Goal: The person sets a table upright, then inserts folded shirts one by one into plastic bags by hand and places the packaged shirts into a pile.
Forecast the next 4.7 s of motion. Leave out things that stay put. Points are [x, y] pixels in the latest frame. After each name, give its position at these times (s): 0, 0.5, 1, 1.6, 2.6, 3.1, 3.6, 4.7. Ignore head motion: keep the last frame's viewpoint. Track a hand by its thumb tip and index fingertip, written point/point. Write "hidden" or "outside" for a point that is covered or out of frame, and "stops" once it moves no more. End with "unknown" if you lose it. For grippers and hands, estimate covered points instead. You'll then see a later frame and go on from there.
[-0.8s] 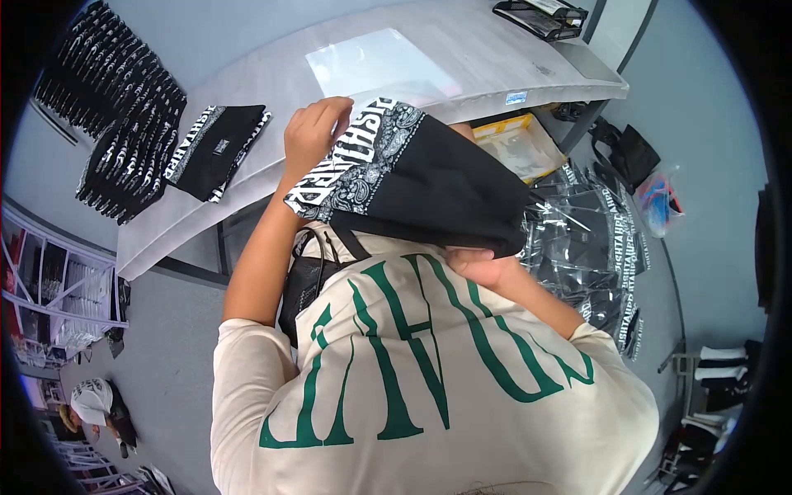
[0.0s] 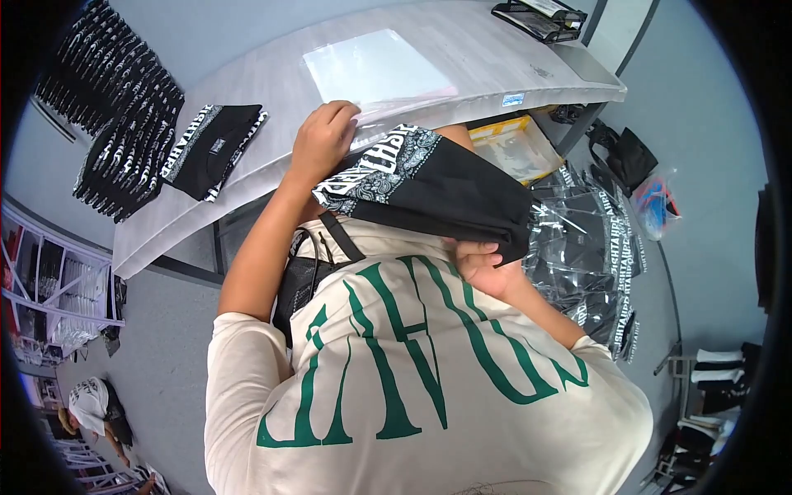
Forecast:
folded black shirt with white lettering and paisley print: [427, 192] [425, 190] [443, 158] [442, 143] [447, 151] [455, 169] [451, 151] [465, 167]
clear plastic bag: [377, 71] [376, 71] [373, 72] [375, 76] [380, 95] [407, 135] [423, 147] [460, 159]
left hand: [353, 124]/[356, 113] [356, 124]/[359, 114] [354, 136]/[363, 104] [348, 136]/[371, 114] [378, 123]/[377, 117] [392, 148]/[387, 140] [493, 263]/[487, 180] [464, 202]/[402, 110]
right hand: [483, 214]/[463, 213] [484, 212]/[475, 215] [500, 187]/[478, 180] [495, 174]/[477, 169] [492, 192]/[484, 194] [501, 211]/[497, 213] [461, 259]/[463, 213] [514, 218]/[480, 208]

